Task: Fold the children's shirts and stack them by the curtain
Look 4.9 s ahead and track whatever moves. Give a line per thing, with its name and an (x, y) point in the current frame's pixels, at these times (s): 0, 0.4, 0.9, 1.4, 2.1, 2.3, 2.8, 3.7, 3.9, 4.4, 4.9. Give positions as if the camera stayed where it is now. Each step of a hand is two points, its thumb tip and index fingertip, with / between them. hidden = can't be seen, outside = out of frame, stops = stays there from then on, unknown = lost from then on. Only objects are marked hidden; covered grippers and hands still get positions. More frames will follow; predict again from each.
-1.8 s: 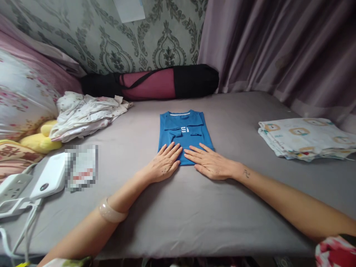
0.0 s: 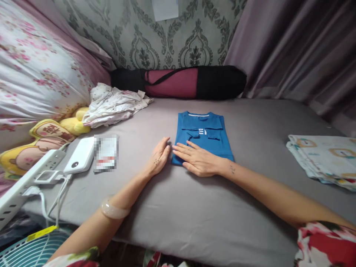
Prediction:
blue children's shirt: (202, 137) (202, 137) (202, 137) (202, 137) (202, 137) (202, 137) (204, 137) (208, 149) (210, 165) (208, 152) (207, 145)
left hand: (169, 146)/(171, 138) (177, 156)/(180, 144) (184, 166)/(187, 149) (178, 162)/(185, 151) (193, 172)/(199, 158) (189, 170)/(195, 158) (189, 160)/(191, 158) (174, 170)/(190, 167) (172, 191)/(191, 187) (183, 141)/(184, 144) (183, 131)/(184, 131)
right hand: (185, 166)/(173, 153) (189, 164)/(180, 151) (216, 164)/(210, 149) (219, 165)/(213, 151) (209, 175)/(200, 160) (214, 173)/(206, 158) (218, 172)/(209, 156) (252, 179)/(225, 168) (264, 208)/(232, 191) (241, 149)/(235, 150) (231, 133)/(231, 135)

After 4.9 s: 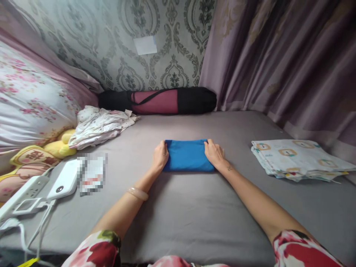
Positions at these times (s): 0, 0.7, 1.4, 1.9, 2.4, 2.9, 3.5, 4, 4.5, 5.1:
left hand: (166, 145)/(167, 145) (166, 145)/(165, 146) (173, 145)/(171, 141) (184, 152)/(182, 144) (183, 152)/(181, 144) (181, 151)/(174, 143) (177, 151)/(172, 143) (176, 152)/(171, 144) (176, 154)/(174, 147) (167, 149)/(171, 143)
right hand: (206, 144)/(207, 145) (205, 143)/(208, 146) (202, 143)/(201, 140) (186, 153)/(183, 144) (186, 153)/(183, 145) (193, 150)/(197, 142) (197, 149)/(200, 141) (197, 151)/(201, 143) (180, 151)/(182, 143) (170, 154)/(173, 145)

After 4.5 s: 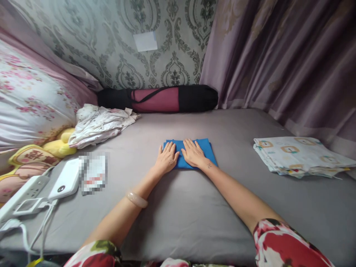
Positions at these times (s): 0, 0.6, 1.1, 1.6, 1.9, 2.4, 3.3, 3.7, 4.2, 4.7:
blue children's shirt: (189, 154) (189, 154) (189, 154) (189, 154) (189, 154) (189, 154) (190, 155) (190, 156) (192, 136) (189, 156)
left hand: (178, 152)/(176, 145) (169, 147)/(172, 142) (178, 148)/(180, 141) (184, 152)/(182, 144) (183, 150)/(177, 141) (181, 149)/(174, 141) (173, 145)/(172, 141) (174, 145)/(172, 143) (173, 130)/(173, 123) (165, 169)/(178, 167)
right hand: (182, 149)/(184, 142) (172, 153)/(175, 143) (186, 152)/(187, 142) (188, 153)/(187, 145) (193, 149)/(195, 141) (196, 148)/(199, 140) (203, 143)/(201, 140) (204, 145)/(201, 145) (212, 131)/(204, 127) (216, 166)/(205, 166)

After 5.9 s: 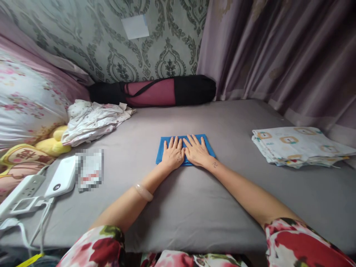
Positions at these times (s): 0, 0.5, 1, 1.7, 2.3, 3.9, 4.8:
blue children's shirt: (185, 150) (185, 150) (185, 150) (185, 150) (185, 150) (186, 153) (287, 139)
left hand: (184, 148)/(182, 139) (181, 145)/(176, 137) (179, 145)/(172, 137) (175, 149)/(172, 141) (179, 149)/(176, 141) (170, 148)/(164, 149) (253, 124)/(248, 111)
right hand: (186, 148)/(184, 139) (191, 143)/(192, 134) (194, 144)/(198, 135) (177, 145)/(178, 136) (183, 151)/(184, 141) (203, 149)/(208, 150) (316, 140)/(304, 135)

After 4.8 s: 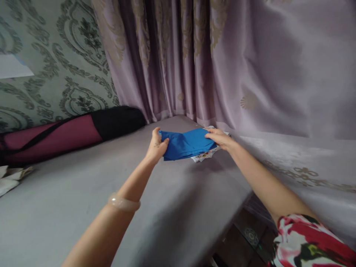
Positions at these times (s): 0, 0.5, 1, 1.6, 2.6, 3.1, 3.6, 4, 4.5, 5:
blue children's shirt: (187, 144) (206, 132) (208, 132) (206, 135) (165, 148) stops
left hand: (167, 139)/(162, 129) (192, 141)/(192, 128) (197, 146)/(195, 133) unknown
right hand: (205, 137)/(200, 135) (217, 125)/(214, 120) (220, 124)/(216, 121) (209, 128)/(210, 126) unknown

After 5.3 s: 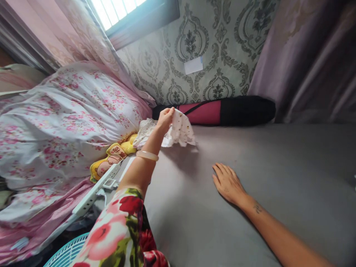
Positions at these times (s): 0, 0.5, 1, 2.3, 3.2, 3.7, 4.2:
white baby shirt with bear print: (178, 130) (226, 143) (219, 144) (230, 171) (227, 172) (232, 171) (237, 170)
left hand: (175, 107)/(174, 113) (232, 123)/(230, 125) (223, 126)/(222, 123) (240, 151)/(234, 159) (246, 161)/(247, 158) (203, 151)/(206, 150) (205, 154)/(205, 155)
right hand: (215, 176)/(213, 166) (219, 164)/(222, 156) (222, 164)/(215, 160) (258, 162)/(250, 163) (244, 157)/(240, 155) (247, 157)/(244, 158) (257, 155)/(254, 154)

